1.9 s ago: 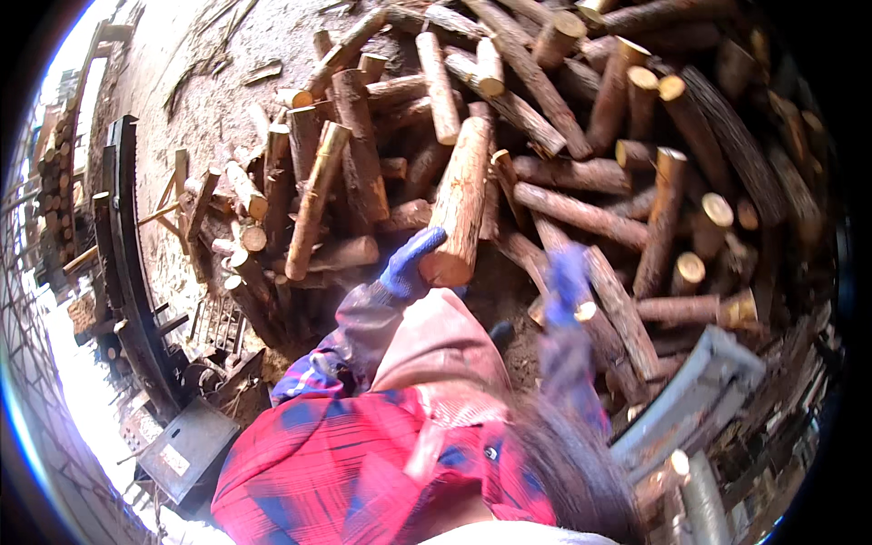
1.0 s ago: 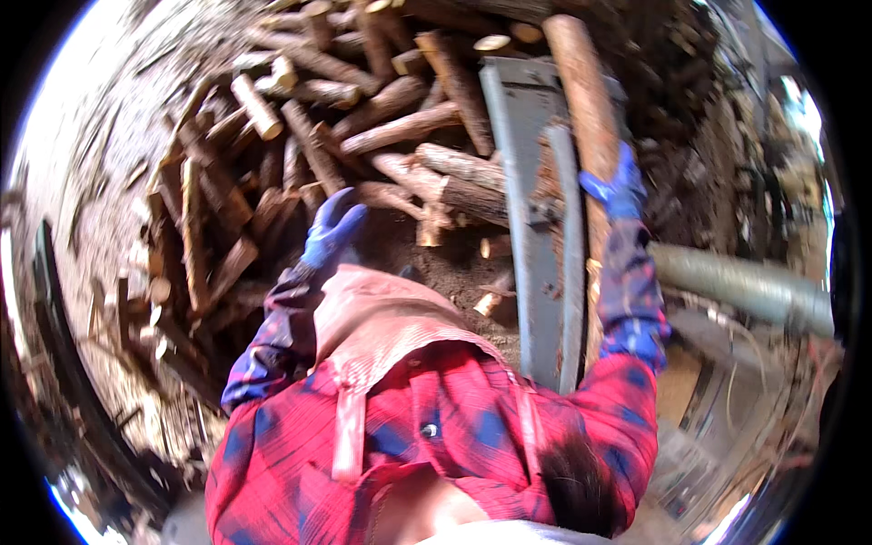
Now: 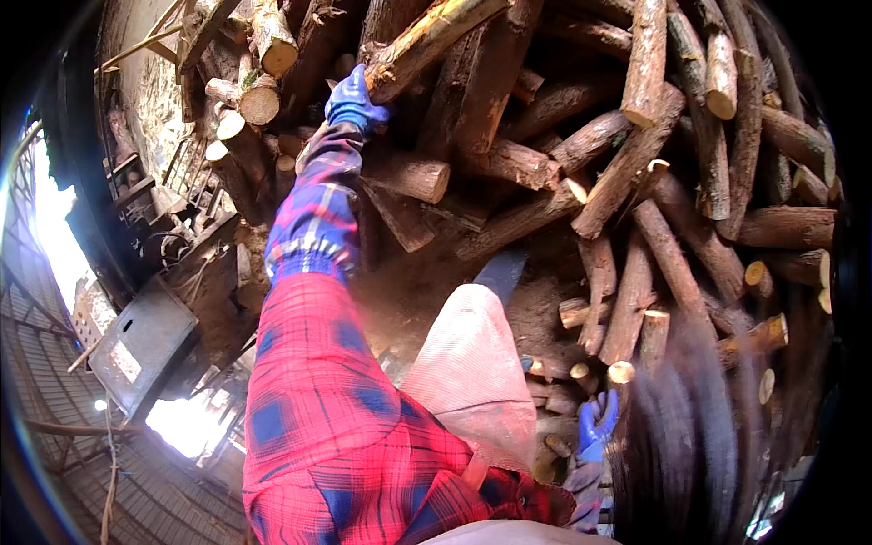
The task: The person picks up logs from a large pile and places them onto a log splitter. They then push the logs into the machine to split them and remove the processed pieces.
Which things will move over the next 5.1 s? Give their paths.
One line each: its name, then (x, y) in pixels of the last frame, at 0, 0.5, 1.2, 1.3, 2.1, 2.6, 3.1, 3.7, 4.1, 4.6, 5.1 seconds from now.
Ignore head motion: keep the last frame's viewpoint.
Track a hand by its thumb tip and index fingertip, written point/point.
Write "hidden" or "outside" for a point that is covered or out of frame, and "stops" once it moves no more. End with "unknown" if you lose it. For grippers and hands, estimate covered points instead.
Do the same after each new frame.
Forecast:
knotty log with peeling yellowish bark: (433, 34) (533, 275) outside outside outside (621, 516) (623, 499) (587, 539) stops
thick brown log with an orange scar: (493, 75) (493, 75) (493, 75) (493, 75) (493, 75) (493, 75) (493, 75) (493, 75) (503, 19) (566, 289) (633, 509)
left hand: (393, 110)/(363, 65) (508, 259)/(537, 240) outside outside outside (613, 506)/(614, 491) (456, 316)/(457, 307) (499, 179)/(463, 143) (522, 57)/(461, 21) (561, 261)/(561, 250) (640, 437)/(661, 411)
right hand: (586, 406)/(610, 392) (495, 382)/(528, 321) outside/(551, 526) outside/(546, 540) outside (594, 516)/(619, 523) (596, 509)/(605, 499) (570, 485)/(587, 472) (557, 423)/(572, 412) (562, 345)/(613, 316) (577, 471)/(649, 468)

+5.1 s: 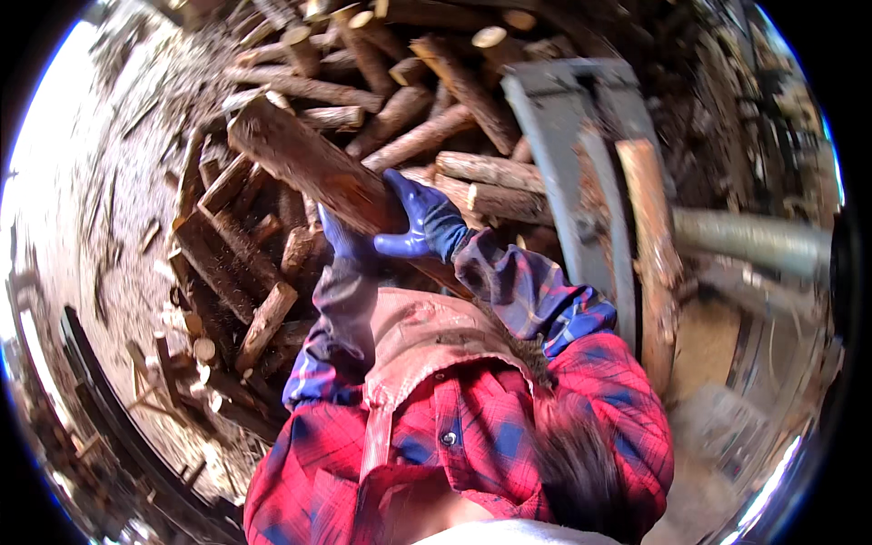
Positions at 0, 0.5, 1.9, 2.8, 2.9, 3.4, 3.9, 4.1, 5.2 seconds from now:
knotty log with peeling yellowish bark: (655, 259) (655, 259) (667, 366) (660, 484) (660, 484) (660, 484) hidden hidden hidden
thick brown log with an orange scar: (347, 188) (615, 155) (584, 481) (622, 468) (659, 423) (648, 274) (608, 298) stops
left hand: (337, 195)/(337, 180) (579, 131)/(580, 119) (645, 317)/(670, 313) (671, 415)/(664, 408) (674, 370)/(664, 373) (629, 273)/(627, 267) (379, 279)/(384, 287) (368, 325)/(373, 338) (250, 326)/(255, 317)
right hand: (381, 247)/(390, 176) (542, 249)/(627, 180) (559, 475)/(564, 479) (595, 480)/(604, 475) (626, 445)/(650, 434) (630, 325)/(678, 288) (616, 308)/(649, 289) (547, 280)/(561, 238) (280, 293)/(286, 284)

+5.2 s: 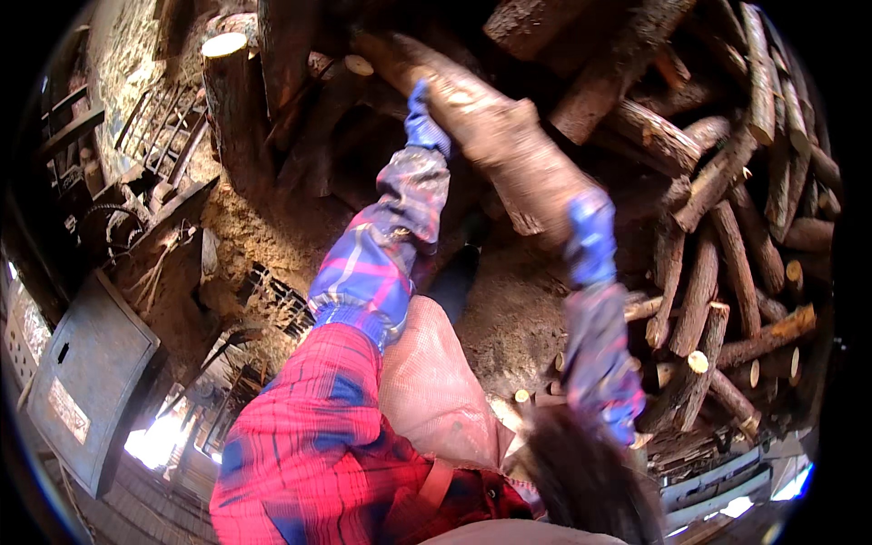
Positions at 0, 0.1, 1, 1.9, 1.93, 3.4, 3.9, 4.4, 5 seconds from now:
brown log with a knot and paint-marked end: (488, 129) (449, 165) (576, 497) (610, 502) (489, 539) stops
thick reddish log with a branch stub: (502, 148) (502, 148) (502, 148) (502, 148) (502, 148) (696, 422) outside (586, 513) (521, 540)
left hand: (431, 86)/(451, 83) (411, 110)/(428, 101) outside (567, 462)/(581, 422) (561, 450)/(567, 406) (633, 508)/(683, 464) outside outside outside
right hand: (574, 200)/(578, 186) (496, 284)/(537, 255) (591, 534)/(592, 522) (611, 523)/(625, 537) (615, 516)/(635, 526) (651, 468)/(647, 434) outside (552, 528)/(567, 540) outside

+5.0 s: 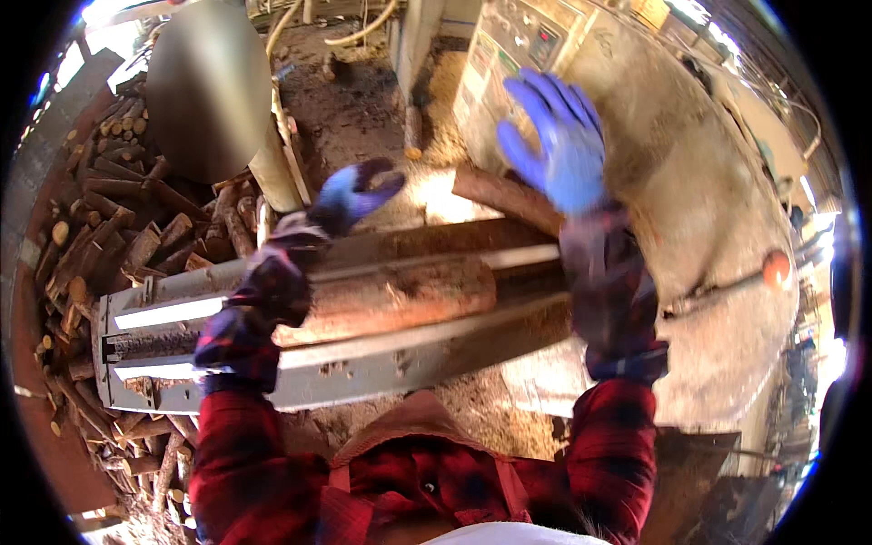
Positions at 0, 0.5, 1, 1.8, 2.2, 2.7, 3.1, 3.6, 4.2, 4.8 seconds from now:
brown log with a knot and paint-marked end: (511, 202) (511, 202) (511, 202) (551, 220) (541, 240) (530, 250) (513, 305) (513, 305) (589, 321) (579, 320)
thick reddish log with a branch stub: (381, 300) (381, 300) (381, 300) (381, 300) (381, 300) (381, 300) (419, 295) (309, 318) (338, 305) (338, 305)
lever with a red ball knob: (777, 270) (777, 270) (777, 270) (756, 319) (601, 350) (597, 348) (593, 344) (601, 346) (622, 345) (681, 337)
left hand: (402, 191)/(392, 167) (321, 156)/(316, 141) (464, 178)/(449, 166) (514, 227)/(524, 179) (545, 302)/(555, 271) (543, 347)/(566, 296) (406, 321)/(439, 260) (215, 344)/(239, 291) (572, 393)/(558, 339) (570, 318)/(559, 295)
right hand: (505, 135)/(511, 96) (510, 61)/(511, 51) (675, 188)/(683, 140) (754, 280)/(743, 251) (568, 338)/(580, 342) (569, 342)/(578, 345) (574, 323)/(580, 324) (592, 313)/(597, 307) (632, 303)/(627, 295) (606, 315)/(592, 302)

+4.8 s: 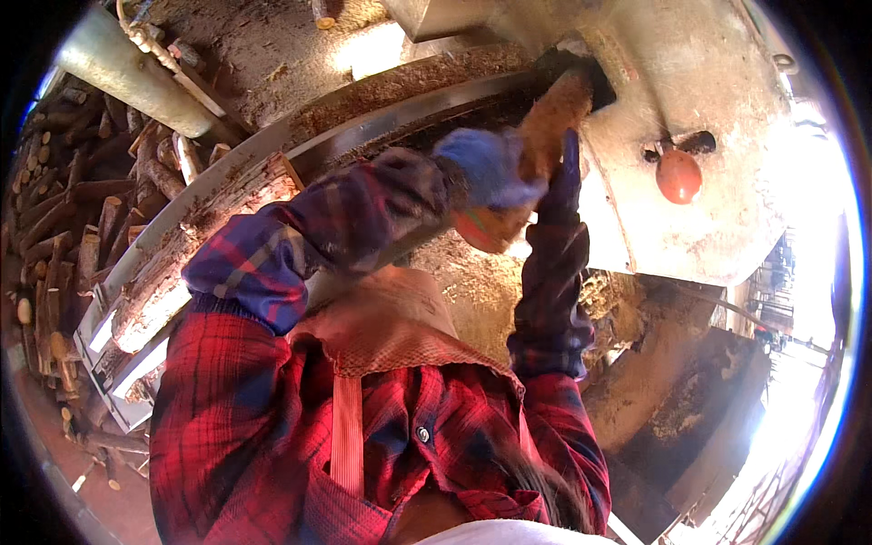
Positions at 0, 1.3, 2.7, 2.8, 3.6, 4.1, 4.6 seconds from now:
brown log with a knot and paint-marked end: (531, 153) (450, 97) (441, 118) stops
thick reddish log with a branch stub: (191, 238) (191, 238) (220, 261) (194, 271) (328, 188) stops
lever with a red ball knob: (677, 176) (677, 176) (677, 176) (677, 176) (677, 176) (623, 159) (581, 149)
left hand: (519, 152)/(500, 127) (384, 168)/(411, 117) (129, 321)/(134, 310) (131, 336)/(133, 326) (244, 430)/(242, 420) (325, 397)/(331, 391) (319, 414)/(326, 407)
right hand: (564, 144)/(544, 130) (482, 125)/(514, 117) (304, 153)/(296, 133) (282, 113)/(275, 96) unknown

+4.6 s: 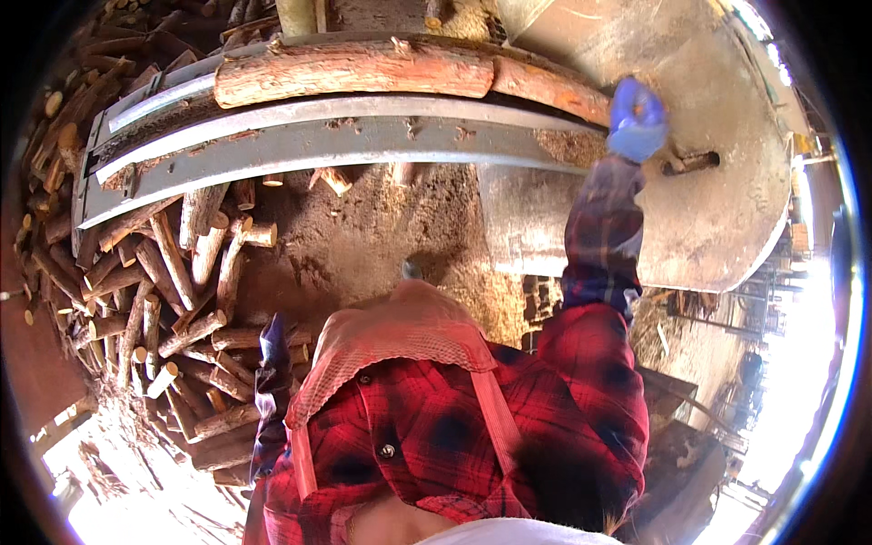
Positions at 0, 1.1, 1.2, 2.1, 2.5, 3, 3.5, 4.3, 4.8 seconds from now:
rough dark-barked log: hidden hidden hidden (216, 176) (216, 176) (231, 168) (236, 196) (202, 213) (492, 28)
lever with a red ball knob: (638, 120) (806, 128) (804, 125) (708, 77) stops
left hand: (278, 309)/(287, 309) (317, 289)/(324, 290) (319, 293)/(326, 293) (343, 399)/(351, 395) (302, 335)/(307, 333) (333, 341)/(345, 338) (285, 322)/(292, 318) (214, 252)/(197, 230) (451, 56)/(466, 17)
right hand: (636, 83)/(642, 82) (738, 86)/(741, 87) (734, 83)/(737, 83) (278, 317)/(264, 319) (278, 281)/(269, 271) (229, 163)/(238, 173) (248, 182)/(244, 193) (247, 261)/(233, 224) (383, 140)/(409, 104)

